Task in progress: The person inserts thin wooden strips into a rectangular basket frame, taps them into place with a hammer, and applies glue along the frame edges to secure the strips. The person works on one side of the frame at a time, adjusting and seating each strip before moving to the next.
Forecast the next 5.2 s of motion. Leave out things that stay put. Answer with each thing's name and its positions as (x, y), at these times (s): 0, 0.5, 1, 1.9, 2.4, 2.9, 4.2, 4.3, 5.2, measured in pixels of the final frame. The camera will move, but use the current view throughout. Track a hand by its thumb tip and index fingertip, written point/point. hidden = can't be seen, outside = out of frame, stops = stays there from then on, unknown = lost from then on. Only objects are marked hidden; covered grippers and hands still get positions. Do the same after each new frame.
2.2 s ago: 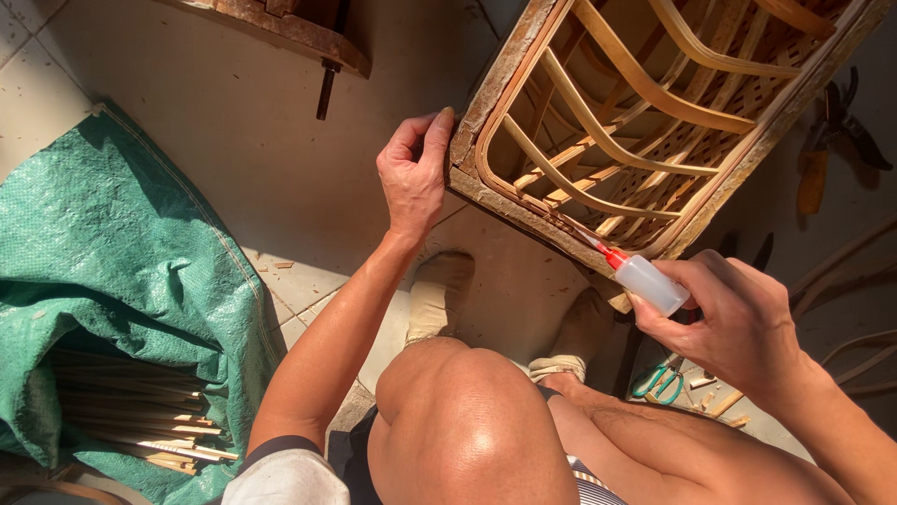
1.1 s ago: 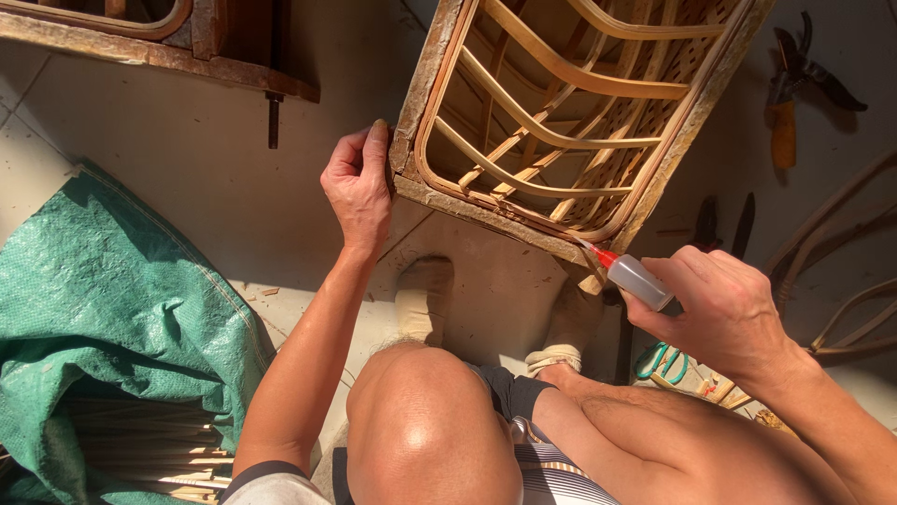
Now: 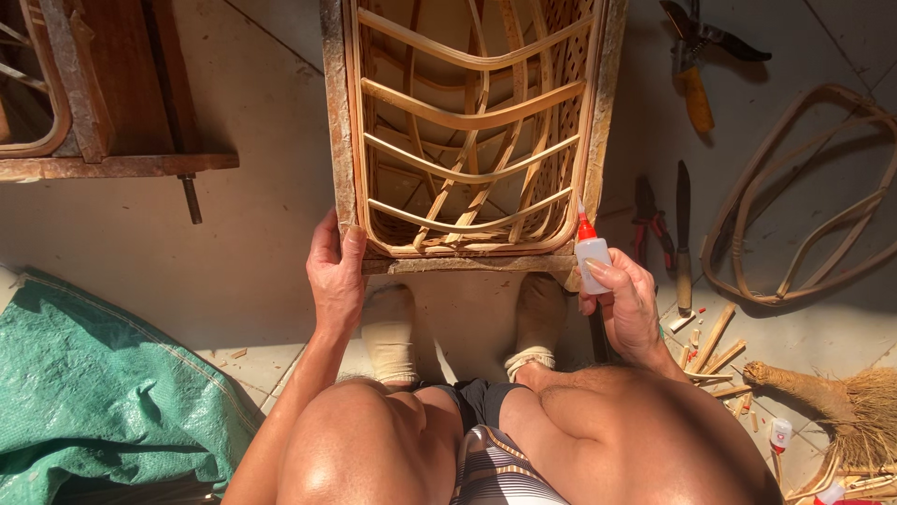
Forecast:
small white glue bottle with red nozzle: (593, 260) (604, 230) (606, 205) (609, 131) (623, 66) (620, 68) outside outside outside
left hand: (356, 230)/(347, 205) (362, 233)/(347, 204) (377, 239)/(346, 198) (384, 243)/(348, 193) (383, 239)/(346, 187) (381, 241)/(343, 189) (368, 232)/(335, 189) stops
right hand: (599, 265)/(585, 271) (614, 237)/(593, 239) (620, 204)/(597, 211) (627, 126)/(603, 131) (639, 65)/(612, 75) (635, 61)/(612, 73) outside outside outside

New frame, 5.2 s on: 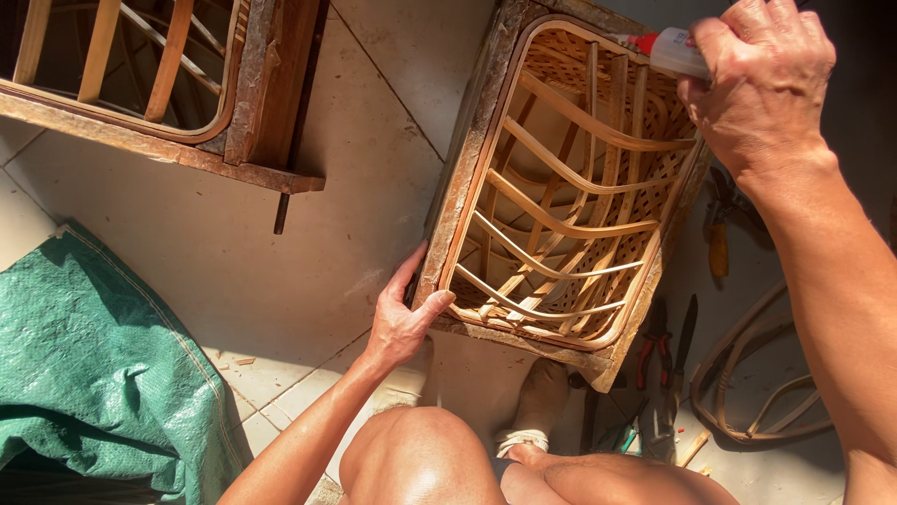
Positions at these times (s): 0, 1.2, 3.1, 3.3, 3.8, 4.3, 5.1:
small white glue bottle with red nozzle: (677, 52) (624, 30) (565, 24) (569, 40) (542, 66) (510, 155) (471, 241)
left hand: (453, 295)/(426, 244) (455, 297)/(428, 245) (455, 295)/(428, 244) (454, 294)/(428, 244) (455, 294)/(429, 244) (446, 287)/(428, 245) (420, 283)/(422, 248)
right hand: (709, 87)/(717, 58) (668, 44)/(653, 17) (594, 6)/(608, 19) (599, 23)/(609, 25) (576, 54)/(566, 52) (533, 138)/(508, 136) (484, 216)/(475, 220)

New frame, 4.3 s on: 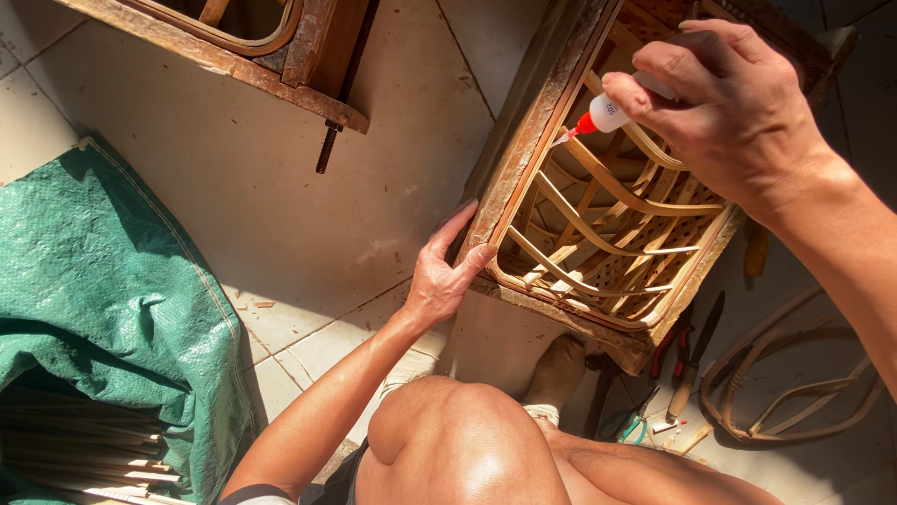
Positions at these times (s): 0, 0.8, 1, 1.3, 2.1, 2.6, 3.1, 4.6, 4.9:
small white glue bottle with red nozzle: (611, 109) (553, 201) (595, 230) (613, 351) (577, 346) (550, 338) (653, 387) (660, 364) (659, 362)
left hand: (493, 249)/(474, 203) (468, 241)/(467, 205) (467, 245)/(466, 209) (467, 245)/(466, 209) (469, 247)/(465, 210) (467, 248)/(463, 210) (464, 245)/(462, 213) (471, 244)/(465, 209) (473, 244)/(466, 209)
right hand: (642, 93)/(618, 85) (574, 175)/(565, 178) (625, 219)/(600, 202) (618, 369)/(627, 333) (587, 358)/(599, 345) (561, 344)/(577, 339) (646, 390)/(663, 376) (672, 371)/(644, 369) (674, 366)/(641, 368)

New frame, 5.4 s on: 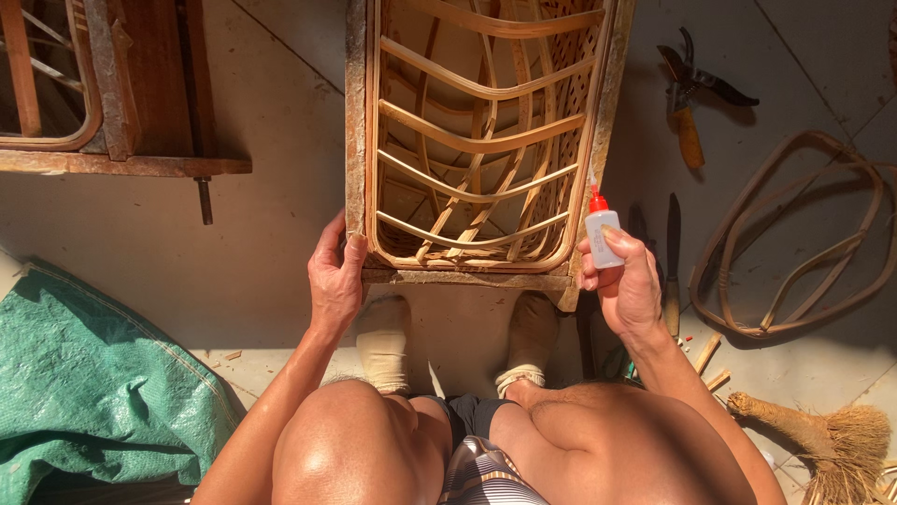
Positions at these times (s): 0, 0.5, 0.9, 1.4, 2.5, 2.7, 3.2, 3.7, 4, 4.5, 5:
small white glue bottle with red nozzle: (604, 234) (605, 215) (629, 141) (627, 106) outside outside outside outside outside outside outside
right hand: (620, 233)/(590, 243) (621, 209)/(591, 232) (646, 136)/(612, 160) (641, 100)/(621, 117) outside outside outside outside outside outside outside

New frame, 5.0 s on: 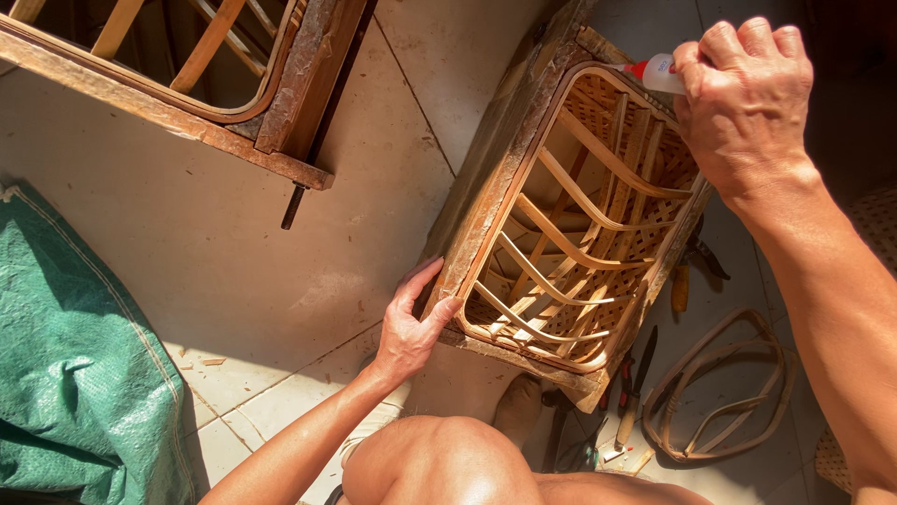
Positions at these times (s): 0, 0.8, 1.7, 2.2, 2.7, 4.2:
small white glue bottle with red nozzle: (663, 74) (629, 71) (576, 105) (787, 184) (727, 135) (628, 377)
left hand: (458, 302)/(439, 260) (455, 300)/(441, 265) (454, 295)/(441, 262) (444, 292)/(435, 263) (441, 296)/(434, 266) (434, 298)/(428, 270)
right hand: (703, 84)/(698, 69) (679, 58)/(657, 54) (616, 91)/(602, 80) (774, 211)/(818, 183) (744, 161)/(758, 139) (641, 379)/(619, 369)

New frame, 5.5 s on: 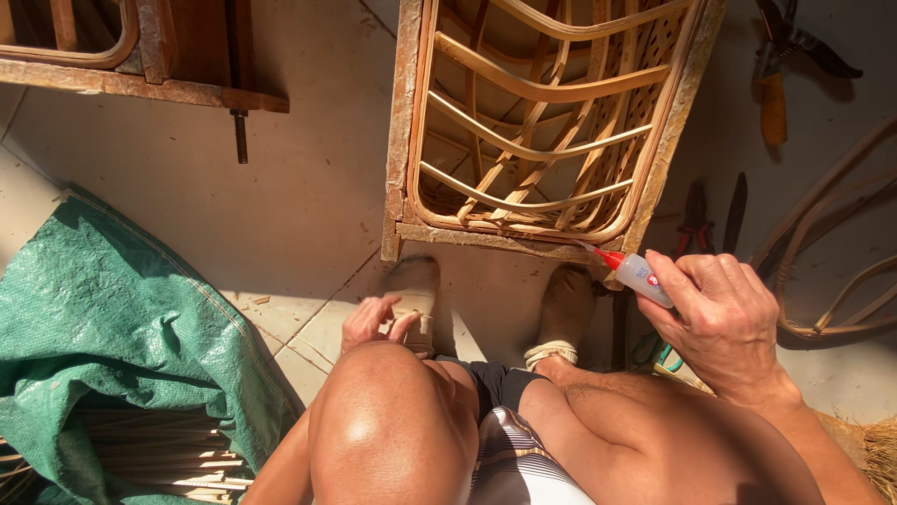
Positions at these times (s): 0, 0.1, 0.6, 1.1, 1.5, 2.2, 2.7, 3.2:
small white glue bottle with red nozzle: (642, 278) (648, 277) (549, 272) (511, 262) (486, 257) (619, 227) (699, 217) outside
left hand: (421, 320)/(400, 292) (429, 324)/(410, 303) (417, 301)/(394, 312) (416, 301)/(394, 315) (414, 299)/(392, 314) (409, 299)/(387, 311) (409, 292)/(387, 303) (420, 294)/(394, 305)
right hand: (645, 299)/(651, 255) (653, 299)/(658, 255) (555, 281)/(556, 251) (524, 267)/(532, 257) (492, 263)/(512, 253) (636, 226)/(601, 244) (712, 223)/(671, 203) outside

